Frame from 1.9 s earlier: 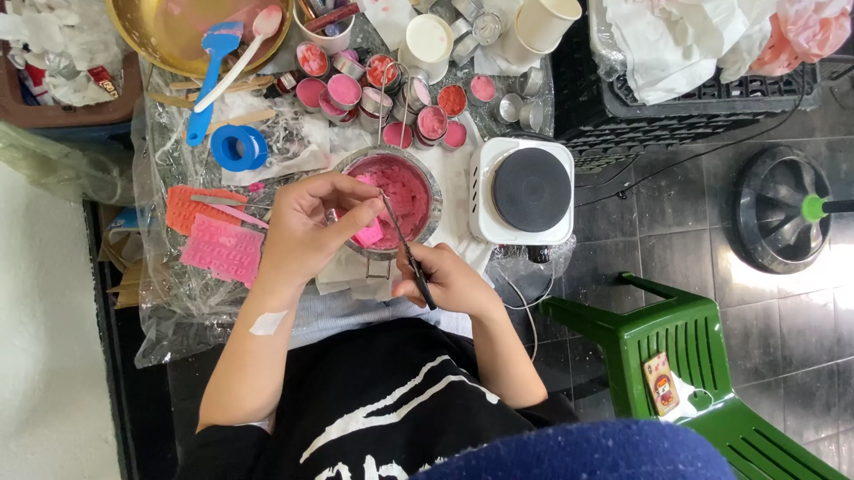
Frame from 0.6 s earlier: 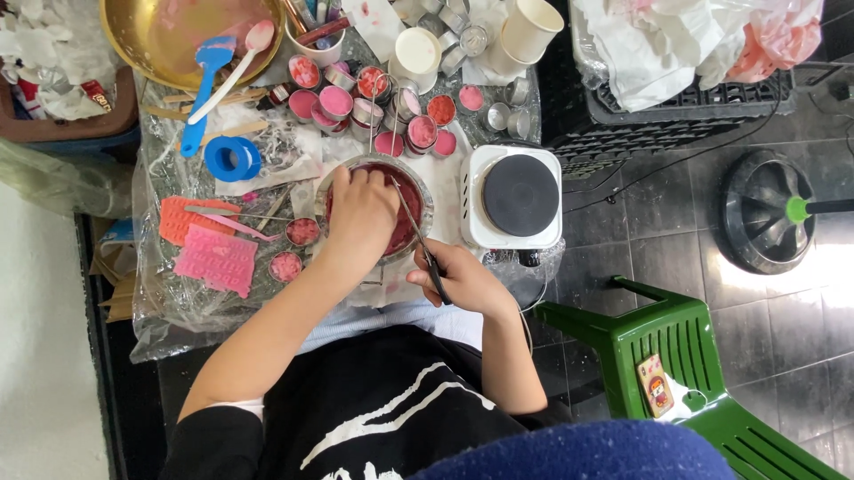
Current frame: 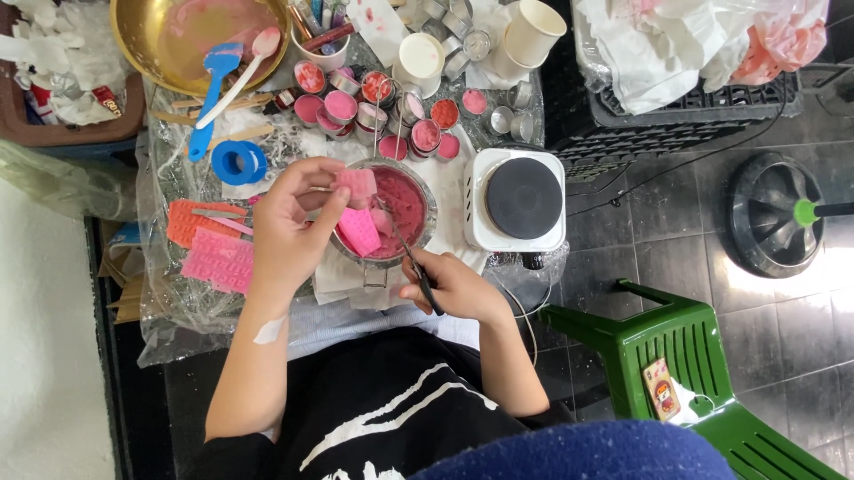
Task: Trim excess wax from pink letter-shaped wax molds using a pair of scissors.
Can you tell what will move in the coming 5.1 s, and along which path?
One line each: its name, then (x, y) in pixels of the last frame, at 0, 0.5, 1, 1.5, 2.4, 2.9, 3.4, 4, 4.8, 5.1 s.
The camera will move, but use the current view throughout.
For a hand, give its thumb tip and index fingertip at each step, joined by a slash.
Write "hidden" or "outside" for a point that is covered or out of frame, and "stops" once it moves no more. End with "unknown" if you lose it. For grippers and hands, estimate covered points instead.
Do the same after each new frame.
pale pink wax letter piece: (355, 184) (359, 191) (365, 199) (369, 203) (365, 207) (367, 214) (374, 209) (375, 218) (382, 223) (403, 204)
left hand: (347, 193)/(344, 168) (354, 204)/(338, 183) (358, 211)/(344, 189) (366, 212)/(356, 187) (361, 211)/(372, 181) (363, 220)/(379, 188) (371, 218)/(376, 174) (363, 211)/(370, 189) (386, 223)/(395, 205) (380, 228)/(363, 178)
right hand: (399, 293)/(421, 283) (395, 298)/(414, 285) (400, 298)/(421, 290) (402, 303)/(425, 288) (420, 314)/(433, 300) (428, 316)/(434, 305) (418, 316)/(432, 301) (417, 319)/(431, 303) (425, 319)/(439, 303) (426, 306)/(440, 292)

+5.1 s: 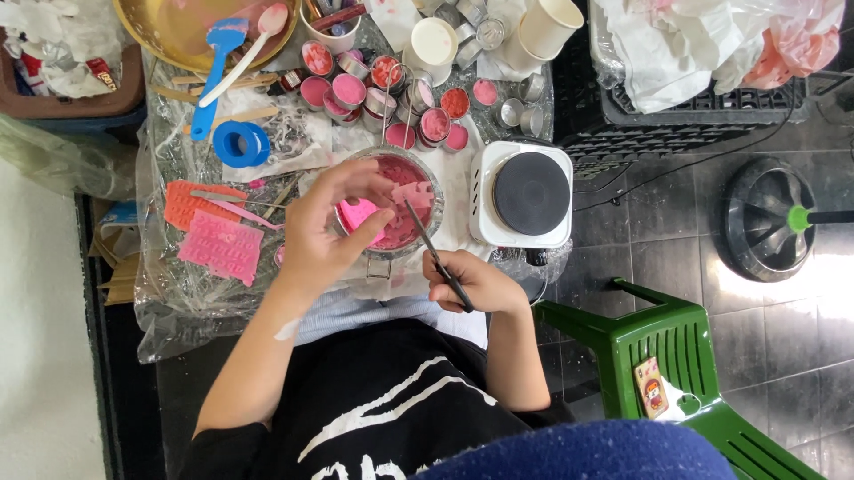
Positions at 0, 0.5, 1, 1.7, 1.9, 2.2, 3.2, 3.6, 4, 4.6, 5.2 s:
black-handled scissors: (434, 253) (429, 258) (434, 262) (432, 260) (432, 260) (432, 261) (430, 249) (442, 207) (453, 202) (445, 205) (445, 203)
pale pink wax letter piece: (412, 195) (411, 206) (416, 218) (406, 205) (405, 204) (411, 211) (388, 199) (399, 219) (414, 212) (409, 219) (408, 216)
left hand: (393, 218)/(377, 166) (389, 212)/(391, 186) (394, 220)/(406, 200) (382, 211)/(388, 196) (380, 210)/(387, 195) (384, 215)/(396, 202) (363, 200)/(369, 188) (376, 219)/(380, 208) (303, 225)/(299, 213) (398, 232)/(402, 206) (397, 225)/(398, 197)
right hand: (433, 299)/(446, 285) (437, 304)/(439, 293) (447, 305)/(446, 294) (451, 305)/(447, 295) (447, 305)/(445, 295) (444, 306)/(447, 293) (453, 288)/(443, 285) (406, 228)/(406, 224) (423, 214)/(426, 214) (417, 222)/(418, 224) (416, 226)/(416, 217)

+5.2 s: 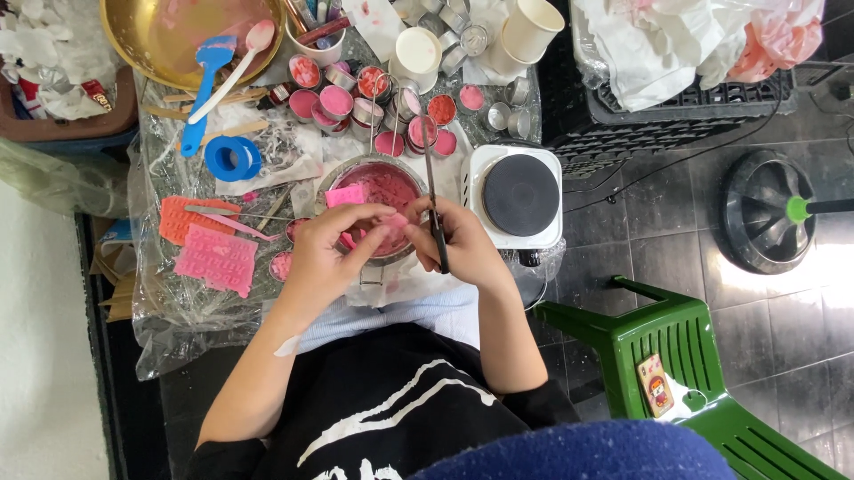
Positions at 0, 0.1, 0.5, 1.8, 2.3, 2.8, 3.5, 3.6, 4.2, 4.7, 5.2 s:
black-handled scissors: (434, 207) (451, 212) (413, 274) (408, 266) (419, 269) (419, 273) (422, 278) (422, 278) (431, 264) stops
pale pink wax letter piece: (396, 221) (389, 207) (351, 179) (378, 193) (383, 208) (373, 219) (372, 232) (372, 232) (388, 201) (391, 219) (392, 222)
left hand: (385, 230)/(386, 203) (378, 223)/(380, 208) (345, 194)/(345, 188) (371, 213)/(359, 208) (365, 220)/(368, 206) (354, 220)/(369, 209) (363, 233)/(366, 221) (364, 233)/(371, 223) (387, 213)/(378, 191) (377, 228)/(389, 201) (378, 230)/(390, 206)
right hand: (406, 230)/(405, 222) (416, 218)/(418, 207) (388, 299)/(404, 279) (395, 305)/(414, 293) (414, 313)/(428, 297) (423, 320)/(434, 303) (432, 319)/(448, 304) (434, 320)/(448, 306) (430, 300)/(441, 289) (444, 306)/(451, 294) (440, 304)/(444, 294)

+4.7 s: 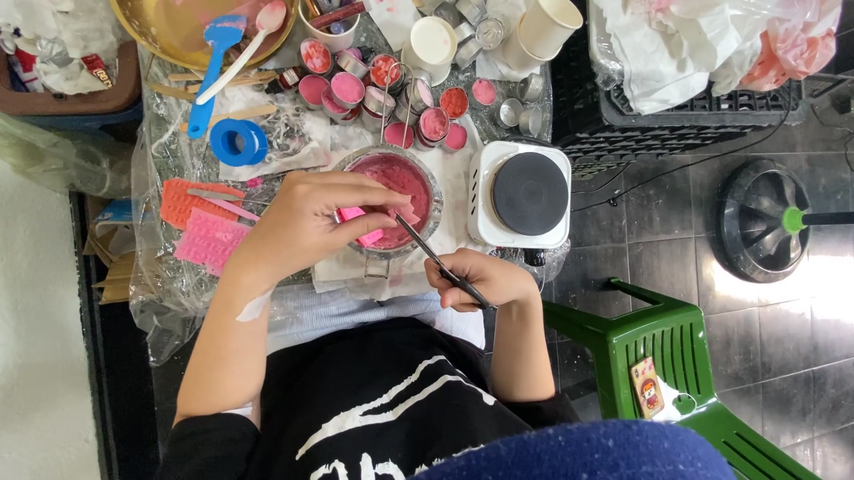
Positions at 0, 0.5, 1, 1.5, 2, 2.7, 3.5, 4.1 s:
black-handled scissors: (440, 265) (437, 265) (430, 253) (438, 202) (440, 199) (439, 202) (453, 204) (412, 248)
pale pink wax letter piece: (404, 213) (404, 216) (396, 200) (402, 204) (407, 201) (404, 204) (411, 219) (388, 174)
left hand: (389, 221)/(403, 194) (390, 224)/(403, 200) (384, 200)/(395, 187) (386, 210)/(391, 190) (356, 200)/(363, 175) (302, 211)/(302, 199) (403, 229)/(402, 202) (377, 189)/(382, 180)
right hand: (450, 303)/(456, 291) (446, 300)/(449, 290) (437, 287)/(442, 281) (401, 216)/(407, 207) (406, 216)/(413, 219) (407, 218)/(412, 217) (420, 220)/(421, 217) (388, 288)/(390, 251)

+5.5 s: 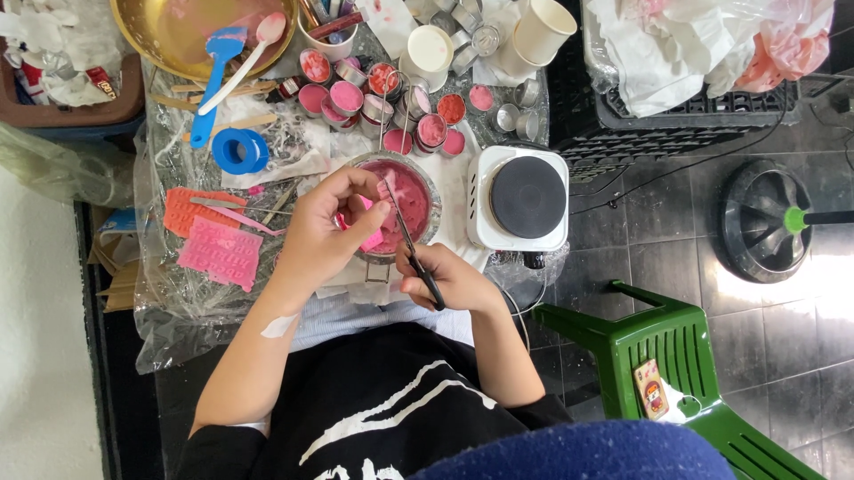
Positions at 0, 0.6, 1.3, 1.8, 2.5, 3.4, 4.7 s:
black-handled scissors: (412, 252) (416, 259) (419, 259) (423, 269) (422, 270) (423, 263) (436, 223)
pale pink wax letter piece: (386, 188) (380, 203) (374, 198) (381, 211) (385, 218) (398, 194) (383, 215)
left hand: (387, 210)/(380, 197) (370, 205)/(374, 195) (368, 201)/(375, 190) (370, 206)/(384, 199) (387, 212)/(401, 211) (381, 215)/(397, 183) (360, 226)/(368, 209)
right hand: (403, 287)/(421, 279) (409, 301)/(421, 288) (418, 305)/(425, 291) (432, 314)/(435, 303) (430, 315)/(442, 300) (419, 303)/(431, 289) (401, 242)/(400, 222)

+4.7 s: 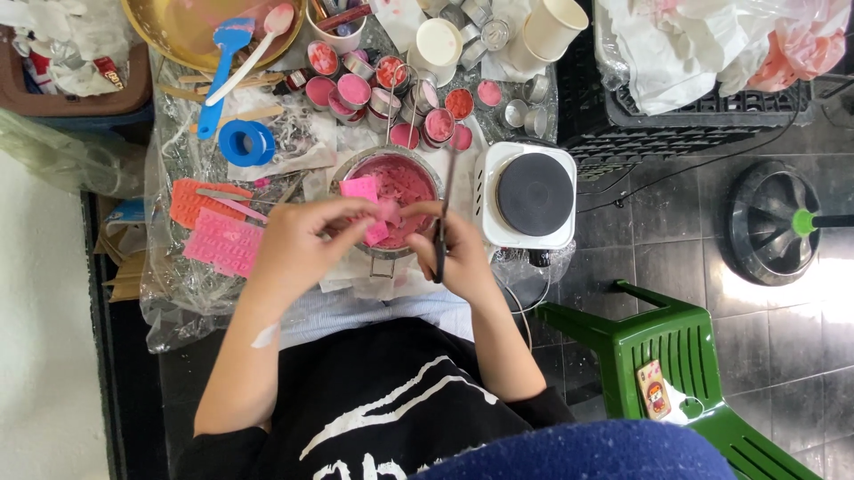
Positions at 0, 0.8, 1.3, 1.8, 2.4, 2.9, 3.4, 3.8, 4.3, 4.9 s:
black-handled scissors: (443, 220) (438, 207) (443, 208) (447, 203) (435, 229) (410, 249) (414, 256) stops
pale pink wax letter piece: (390, 211) (405, 215) (406, 219) (411, 223) (385, 194) (395, 203) (389, 201) (383, 197) (392, 193) (393, 196)
left hand: (366, 221)/(375, 204) (301, 260)/(301, 241) (391, 235)/(396, 211) (406, 234)/(403, 214) (378, 200)/(379, 184) (390, 213)/(388, 195) (381, 207)/(382, 190) (377, 202)/(374, 184) (386, 208)/(383, 183) (387, 209)/(383, 193)
right hand: (407, 238)/(406, 218) (406, 223)/(406, 218) (413, 225)/(412, 222) (417, 214)/(417, 214) (415, 258)/(406, 239) (394, 287)/(400, 275) (404, 301)/(416, 282) (409, 302)/(425, 288) stops

